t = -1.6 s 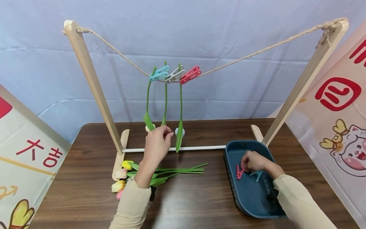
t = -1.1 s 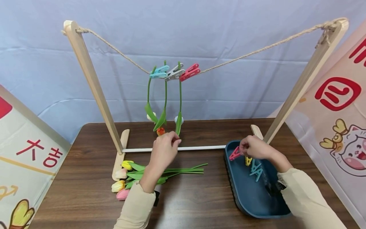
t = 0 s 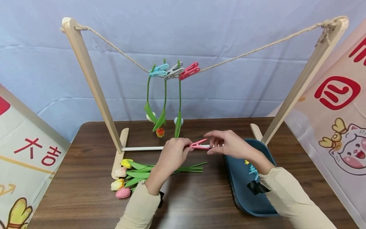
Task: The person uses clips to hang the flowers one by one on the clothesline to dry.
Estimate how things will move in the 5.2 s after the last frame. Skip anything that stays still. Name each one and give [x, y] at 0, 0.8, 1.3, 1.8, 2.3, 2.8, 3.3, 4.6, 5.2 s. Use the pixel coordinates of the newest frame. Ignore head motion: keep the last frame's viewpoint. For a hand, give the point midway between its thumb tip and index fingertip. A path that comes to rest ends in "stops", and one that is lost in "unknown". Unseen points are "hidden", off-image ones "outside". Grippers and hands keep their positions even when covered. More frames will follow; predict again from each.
red clothespin: [198, 145] [205, 144] [222, 146] [227, 147] [231, 146] [233, 145] [235, 142] [213, 63] [211, 67]
pale pink tulip: [151, 168] [151, 168] [151, 168] [156, 164] [160, 154] [174, 138] [185, 117] [191, 109] [189, 108]
left hand: [198, 148] [185, 153] [169, 162] [167, 162] [169, 156] [179, 137] [189, 120] [195, 113] [195, 112]
right hand: [210, 144] [216, 145] [232, 146] [238, 148] [241, 147] [244, 145] [245, 143] [226, 62] [224, 61]

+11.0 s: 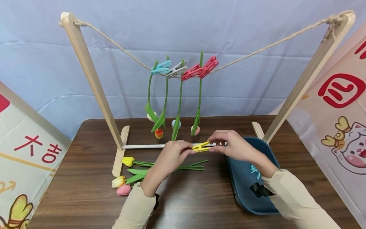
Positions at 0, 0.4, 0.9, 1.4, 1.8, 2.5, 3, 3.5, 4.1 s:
yellow clothespin: [201, 147] [215, 146] [226, 145] [233, 145] [238, 144] [237, 142] [238, 124] [234, 79] [228, 64]
yellow-orange tulip: [146, 174] [146, 174] [154, 171] [155, 161] [169, 149] [197, 121] [204, 110] [204, 108] [204, 107]
left hand: [198, 151] [172, 160] [166, 166] [165, 158] [176, 146] [200, 121] [207, 112] stops
right hand: [213, 147] [226, 146] [238, 145] [244, 145] [249, 144] [249, 141] [250, 125] [248, 79] [244, 58]

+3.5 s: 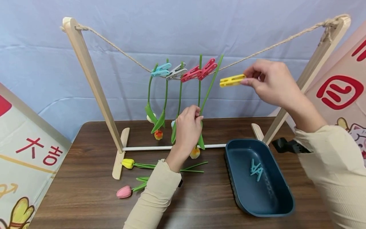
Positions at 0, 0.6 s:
yellow clothespin: [233, 81] [227, 67]
right hand: [247, 81] [242, 61]

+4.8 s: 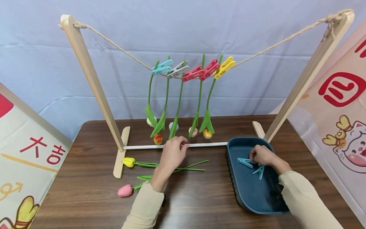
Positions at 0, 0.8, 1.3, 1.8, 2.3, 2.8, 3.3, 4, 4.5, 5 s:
light blue clothespin: [245, 162] [222, 151] [210, 147] [207, 146] [217, 145] [225, 146] [235, 144] [239, 142] [238, 129] [243, 93]
bright yellow tulip: [156, 165] [156, 165] [156, 165] [156, 165] [156, 165] [162, 167] [162, 163] [195, 131] [215, 112] [217, 110]
left hand: [192, 144] [212, 152] [208, 150] [204, 148] [182, 157] [175, 160] [174, 161] [203, 127] [219, 111] [222, 107]
right hand: [256, 160] [233, 147] [220, 147] [219, 148] [228, 145] [236, 147] [246, 144] [249, 141] [249, 127] [256, 90]

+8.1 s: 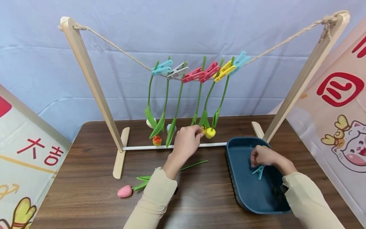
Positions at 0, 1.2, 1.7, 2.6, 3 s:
light blue clothespin: [259, 171] [253, 162] [240, 148] [209, 146] [207, 147]
left hand: [207, 133] [196, 148] [203, 152] [207, 150] [203, 151]
right hand: [257, 164] [260, 157] [249, 145] [219, 146] [218, 146]

